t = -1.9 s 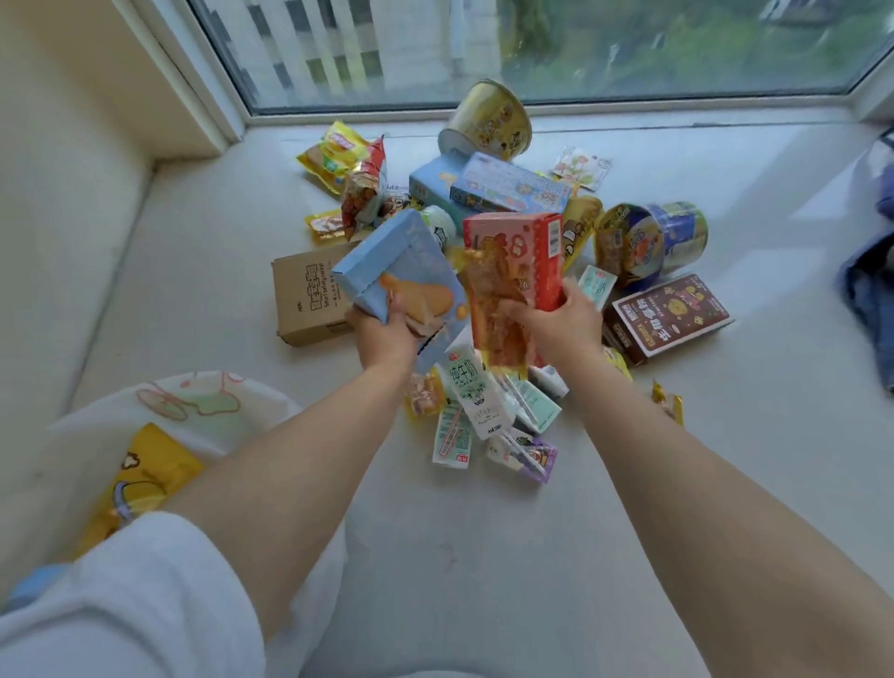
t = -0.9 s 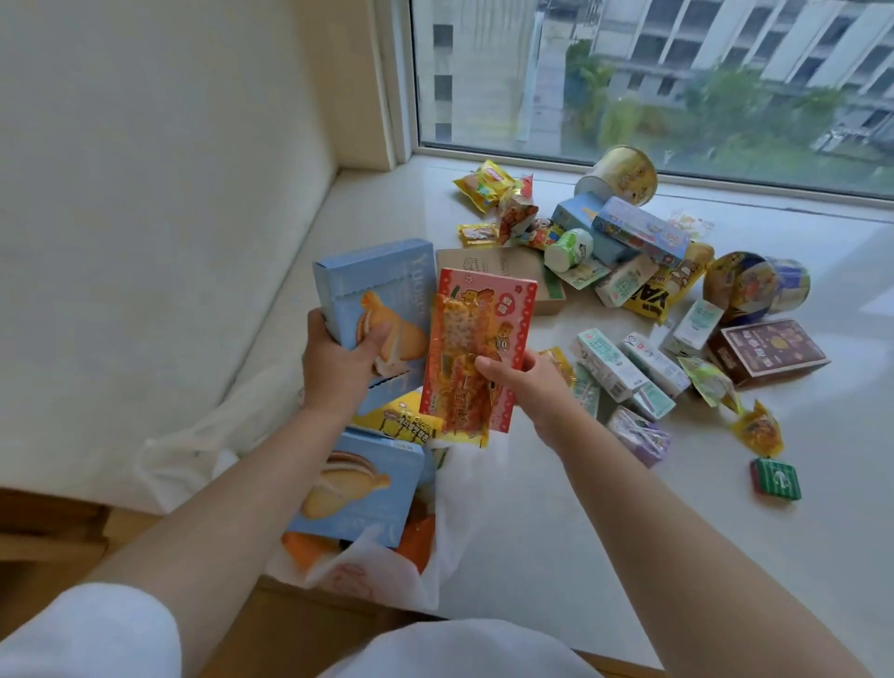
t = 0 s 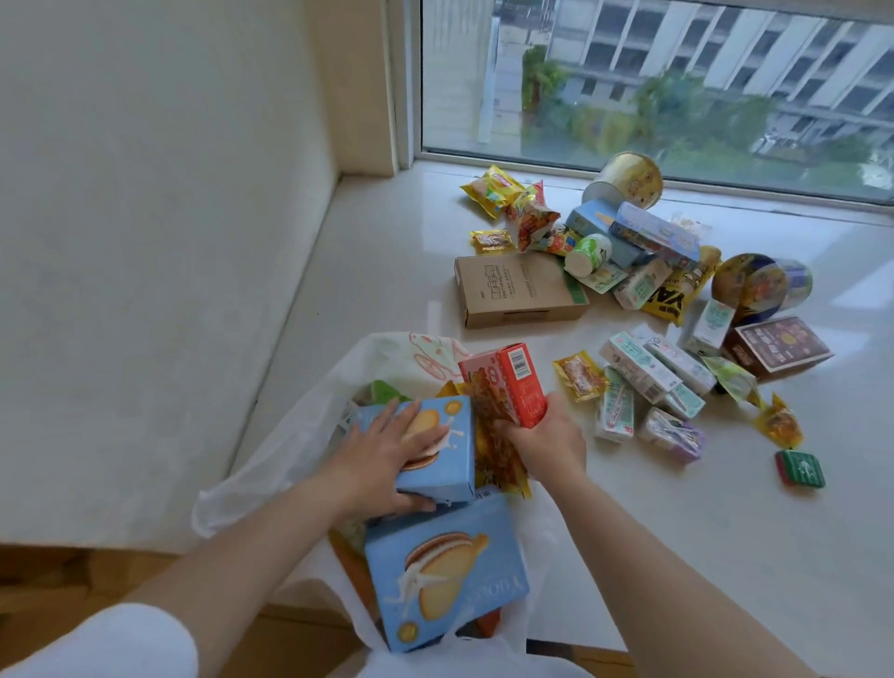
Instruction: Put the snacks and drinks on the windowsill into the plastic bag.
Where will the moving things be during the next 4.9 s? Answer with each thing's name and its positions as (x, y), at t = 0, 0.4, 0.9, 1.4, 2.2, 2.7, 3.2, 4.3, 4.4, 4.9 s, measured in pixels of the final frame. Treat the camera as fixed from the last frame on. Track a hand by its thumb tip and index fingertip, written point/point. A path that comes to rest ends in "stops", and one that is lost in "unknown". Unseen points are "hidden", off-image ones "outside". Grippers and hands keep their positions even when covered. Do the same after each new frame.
light blue biscuit box: (419, 447) (391, 450) (420, 438) stops
red box with orange snack packet: (503, 403) (502, 398) (499, 388) (445, 378) (529, 360) stops
white plastic bag: (377, 496) (377, 496) (377, 496) (423, 408) (442, 441) (429, 445) (510, 453) (542, 477) (543, 462) (500, 450)
light blue biscuit box: (447, 570) (447, 570) (447, 570) (447, 570) (447, 570) (510, 505) (526, 455) (569, 426) stops
left hand: (437, 505)/(445, 420) (382, 487)/(412, 431) (408, 381)/(448, 362) (470, 274)/(477, 284) (456, 300)/(464, 305) (499, 573)/(517, 514) (542, 514)/(534, 430) (515, 479)/(506, 480) (523, 534)/(500, 522) (401, 440)/(356, 388)
right hand: (499, 417)/(531, 406) (500, 416)/(533, 407) (493, 419)/(529, 409) (448, 419)/(473, 389) (575, 438)/(575, 433) (535, 489)/(539, 501) (659, 497)/(638, 501) (678, 422)/(664, 432) (686, 415)/(672, 425) (588, 410)/(607, 369)

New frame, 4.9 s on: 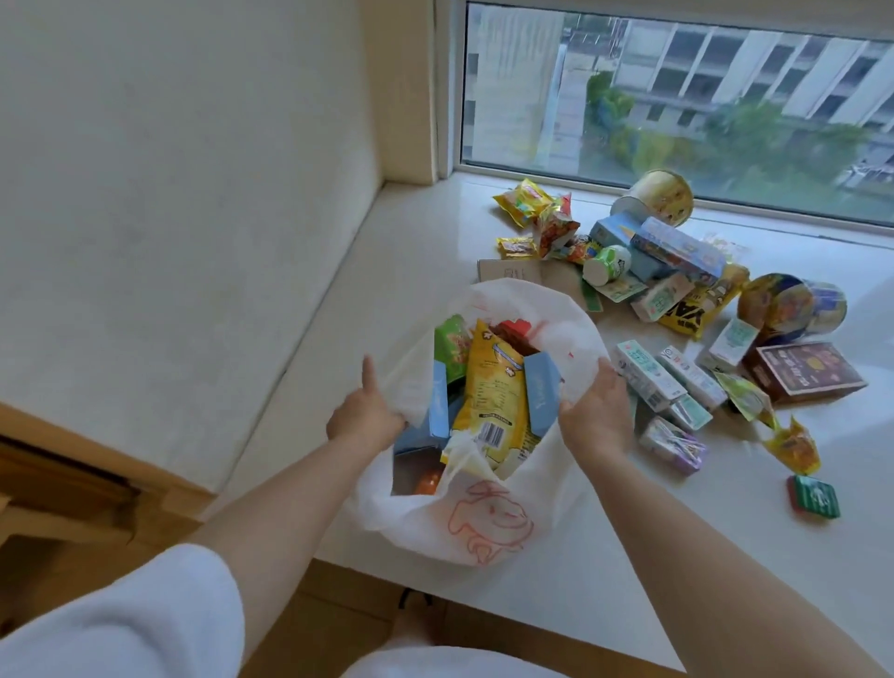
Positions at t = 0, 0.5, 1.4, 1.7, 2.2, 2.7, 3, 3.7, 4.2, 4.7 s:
white plastic bag: (478, 419) (467, 405) (512, 436) (503, 440) (524, 451) (507, 431) (493, 450) (472, 407) stops
small yellow snack packet: (587, 377) (587, 377) (587, 377) (587, 377) (587, 377) (587, 377) (587, 377) (593, 385) (591, 376) (631, 407)
white and green milk carton: (647, 375) (647, 375) (647, 375) (647, 375) (647, 375) (647, 375) (647, 375) (640, 367) (684, 389) (674, 448)
left hand: (398, 409)/(364, 360) (351, 312)/(327, 302) (494, 306)/(504, 314) (490, 296)/(482, 310) (502, 306)/(492, 319) (518, 285)/(519, 297) (485, 313)/(472, 319) (587, 383)/(599, 366) (589, 361)/(584, 355) (625, 402)/(602, 392)
right hand: (573, 399)/(597, 364) (629, 399)/(640, 404) (656, 379)/(647, 383) (620, 363)/(616, 386) (631, 382)/(627, 401) (611, 361)/(597, 375) (574, 423)/(581, 441) (637, 387)/(666, 366) (672, 404)/(697, 400) (677, 466)/(690, 428)

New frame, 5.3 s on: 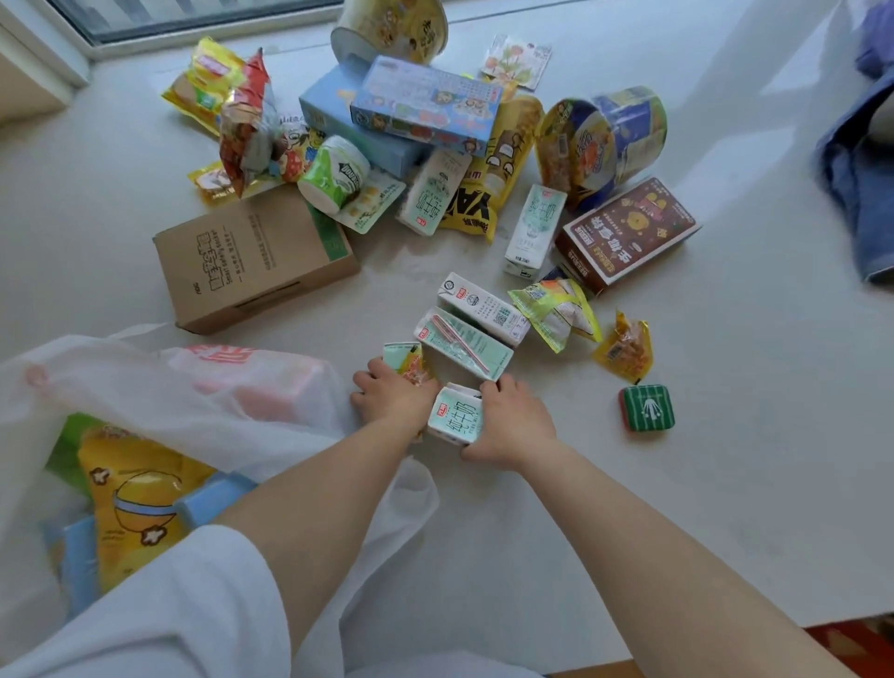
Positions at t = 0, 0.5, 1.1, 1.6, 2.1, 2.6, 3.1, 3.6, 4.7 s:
small yellow snack packet: (415, 369) (398, 382) (393, 423) (360, 399) (6, 545) (76, 573) (62, 586) hidden hidden
white and green milk carton: (404, 377) (400, 400) (393, 441) (363, 422) (34, 564) (72, 578) (62, 551) hidden hidden
white and green milk carton: (460, 415) (481, 417) (480, 419) (488, 446) (264, 506) (198, 529) (150, 523) (140, 577) hidden
purple and white drink carton: hidden hidden hidden (448, 429) (219, 483) (166, 534) (156, 559) hidden (161, 539)
left hand: (433, 377)/(376, 365) (418, 383)/(387, 385) (414, 423)/(385, 417) (391, 397)/(364, 380) (86, 502)/(63, 483) (117, 555)/(54, 525) (71, 550)/(39, 516) (41, 538)/(35, 484) (573, 353)/(581, 302)
right hand: (458, 443)/(482, 390) (482, 442)/(503, 414) (478, 447)/(502, 405) (435, 455)/(471, 419) (168, 548)/(224, 478) (126, 563)/(181, 509) (67, 553)/(124, 452) (117, 559)/(121, 520) (636, 391)/(663, 382)

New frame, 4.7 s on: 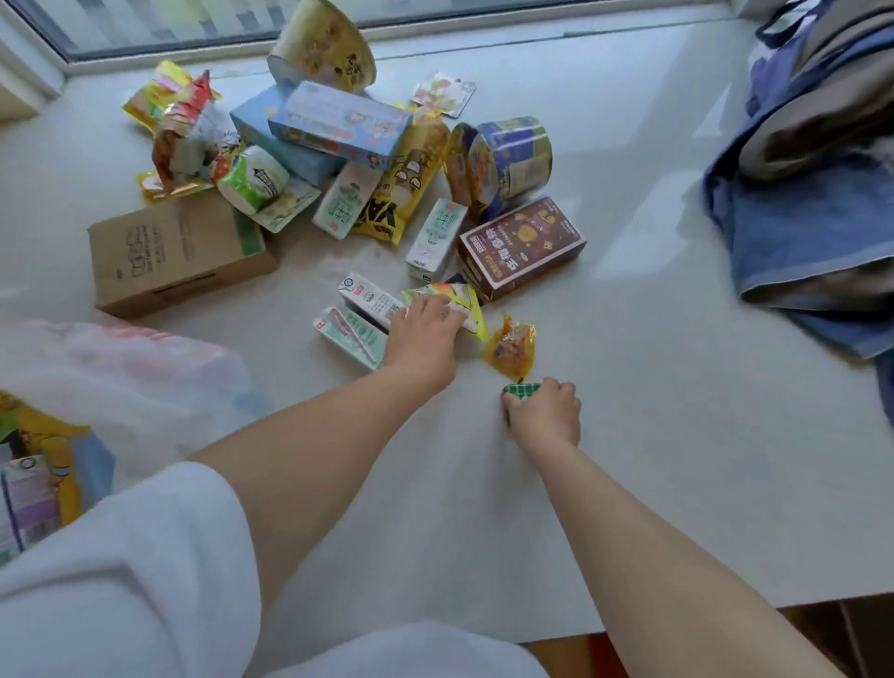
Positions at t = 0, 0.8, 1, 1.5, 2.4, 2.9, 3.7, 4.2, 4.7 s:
yellow-green snack packet: (450, 306) (468, 315) (463, 332) (474, 310) (287, 323) (306, 218) (279, 252) (87, 330) outside
small green striped tin: (522, 398) (505, 359) (510, 365) (507, 381) (390, 298) (379, 200) (388, 253) (212, 343) outside
small orange snack packet: (510, 348) (516, 321) (512, 339) (500, 388) (374, 294) (368, 215) (360, 251) (176, 334) outside
long yellow cartoon snack bag: (402, 178) (402, 178) (402, 178) (402, 178) (402, 178) (414, 158) (402, 200) (185, 216) outside
left hand: (449, 349)/(462, 302) (464, 318)/(461, 288) (466, 338)/(465, 275) (486, 319)/(445, 288) (285, 314)/(255, 326) (303, 203)/(272, 217) (283, 241)/(258, 253) (78, 319)/(27, 327) outside
right hand: (512, 388)/(544, 383) (488, 355)/(497, 333) (489, 356)/(510, 307) (477, 367)/(518, 341) (353, 292)/(381, 288) (343, 168)/(396, 191) (354, 237)/(389, 240) (160, 342)/(195, 297) outside

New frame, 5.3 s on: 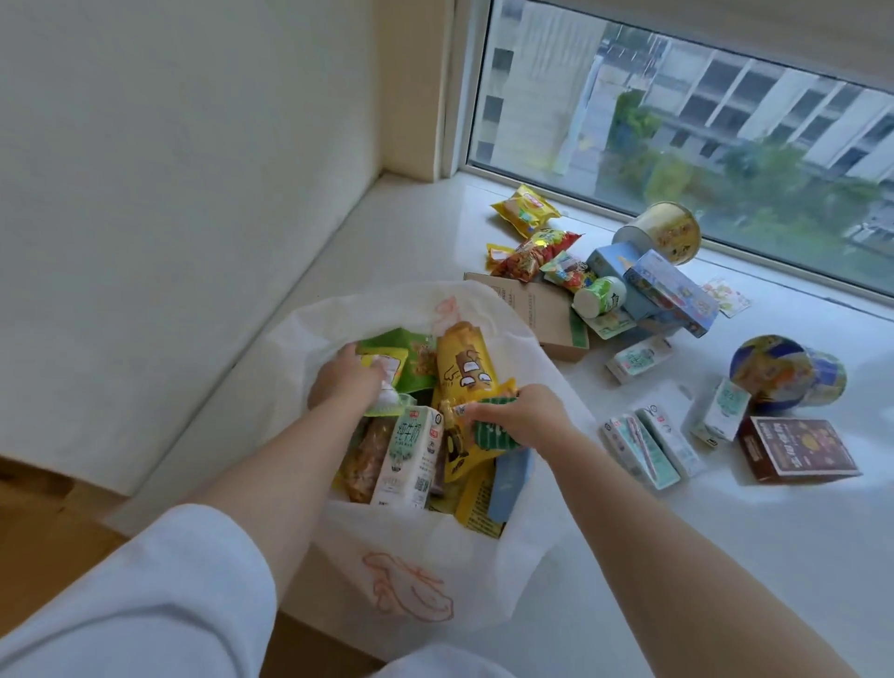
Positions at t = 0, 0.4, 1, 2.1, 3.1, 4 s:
yellow-green snack packet: (381, 377) (390, 396) (364, 395) stops
small green striped tin: (494, 424) (454, 432) (454, 470) stops
long yellow cartoon snack bag: (471, 391) (458, 375) (483, 377) stops
white and green milk carton: (640, 452) (640, 452) (640, 452) (640, 446) (674, 432) (368, 457)
white and green milk carton: (670, 442) (670, 442) (670, 442) (664, 431) (700, 425) (482, 444)
left hand: (376, 359)/(355, 343) (395, 387)/(377, 359) (496, 343)/(503, 321) (651, 440)/(620, 440) (676, 413)/(643, 416) (385, 464)/(348, 452)
right hand: (459, 403)/(497, 410) (428, 416)/(477, 383) (545, 385)/(548, 372) (662, 446)/(670, 432) (694, 418)/(668, 428) (489, 457)/(500, 428)

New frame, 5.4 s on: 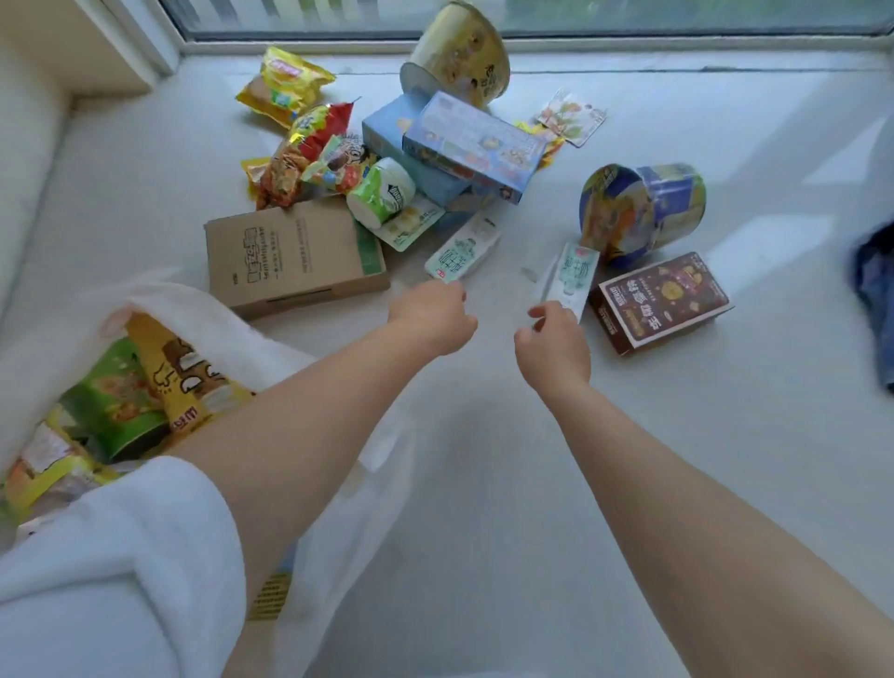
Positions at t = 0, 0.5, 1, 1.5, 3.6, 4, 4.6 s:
white plastic bag: (182, 433) (182, 433) (182, 433) (182, 433) (209, 492) (174, 524) (256, 496)
white and green milk carton: (462, 247) (473, 242) (465, 316) (285, 355) outside stops
white and green milk carton: (570, 281) (569, 270) (517, 336) (361, 377) (37, 637) stops
left hand: (467, 308)/(457, 289) (481, 263)/(442, 234) (478, 334)/(439, 316) (328, 346)/(317, 334) outside outside (89, 452)/(29, 379)
right hand: (528, 325)/(530, 309) (538, 281)/(592, 273) (498, 352)/(533, 348) (342, 379)/(383, 357) unknown

